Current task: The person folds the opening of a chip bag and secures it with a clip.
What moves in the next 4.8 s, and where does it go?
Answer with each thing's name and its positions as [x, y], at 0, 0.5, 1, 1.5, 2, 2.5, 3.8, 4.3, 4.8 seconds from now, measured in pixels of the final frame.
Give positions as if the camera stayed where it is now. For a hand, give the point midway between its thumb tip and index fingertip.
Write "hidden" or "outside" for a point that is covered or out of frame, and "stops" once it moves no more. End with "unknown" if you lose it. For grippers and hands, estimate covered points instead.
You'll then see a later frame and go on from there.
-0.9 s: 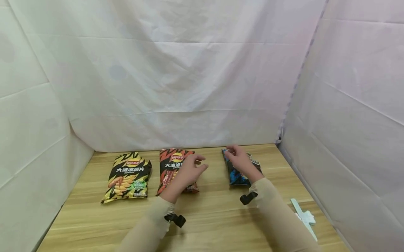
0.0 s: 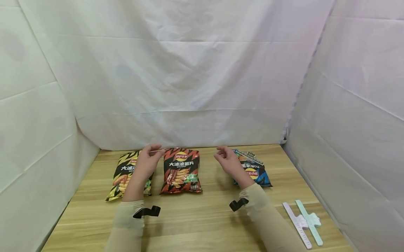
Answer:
red chip bag: [181, 171] [181, 171] [181, 171] [183, 170] [184, 169] [187, 166] [200, 168] [203, 169] [204, 176]
left hand: [162, 148] [165, 151] [166, 156] [167, 157] [169, 155] [179, 152] [193, 158] [195, 162] [198, 169]
right hand: [216, 152] [208, 155] [200, 157] [196, 159] [191, 157] [194, 155] [208, 160] [210, 162] [213, 170]

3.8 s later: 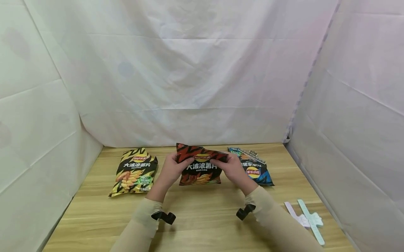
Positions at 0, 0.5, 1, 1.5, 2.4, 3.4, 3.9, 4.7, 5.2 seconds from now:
red chip bag: [201, 166] [204, 167] [205, 174] stops
left hand: [195, 156] [197, 160] [199, 167] [198, 166] [197, 159] [207, 158] stops
right hand: [210, 159] [212, 160] [214, 169] [217, 168] [221, 166] [221, 167] [221, 166] [222, 165] [223, 164]

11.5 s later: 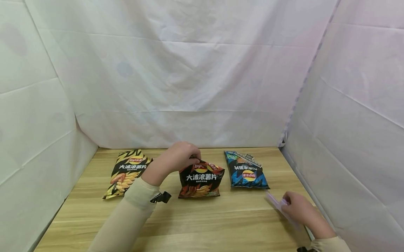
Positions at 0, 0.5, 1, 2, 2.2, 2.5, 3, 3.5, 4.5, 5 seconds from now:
light purple bag clip: [282, 209] [268, 186] [256, 179] [230, 165] [229, 165] [226, 166] [223, 168] [221, 169] [218, 167] [218, 167]
right hand: [285, 208] [270, 187] [258, 181] [233, 169] [232, 169] [229, 169] [227, 169] [223, 171] [220, 167] [220, 167]

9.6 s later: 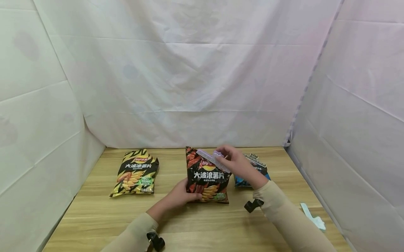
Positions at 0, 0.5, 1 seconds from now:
red chip bag: [208, 176] [209, 171] [210, 163]
light purple bag clip: [214, 160] [215, 152] [214, 144]
left hand: [202, 189] [202, 181] [203, 171]
right hand: [215, 157] [215, 147] [215, 140]

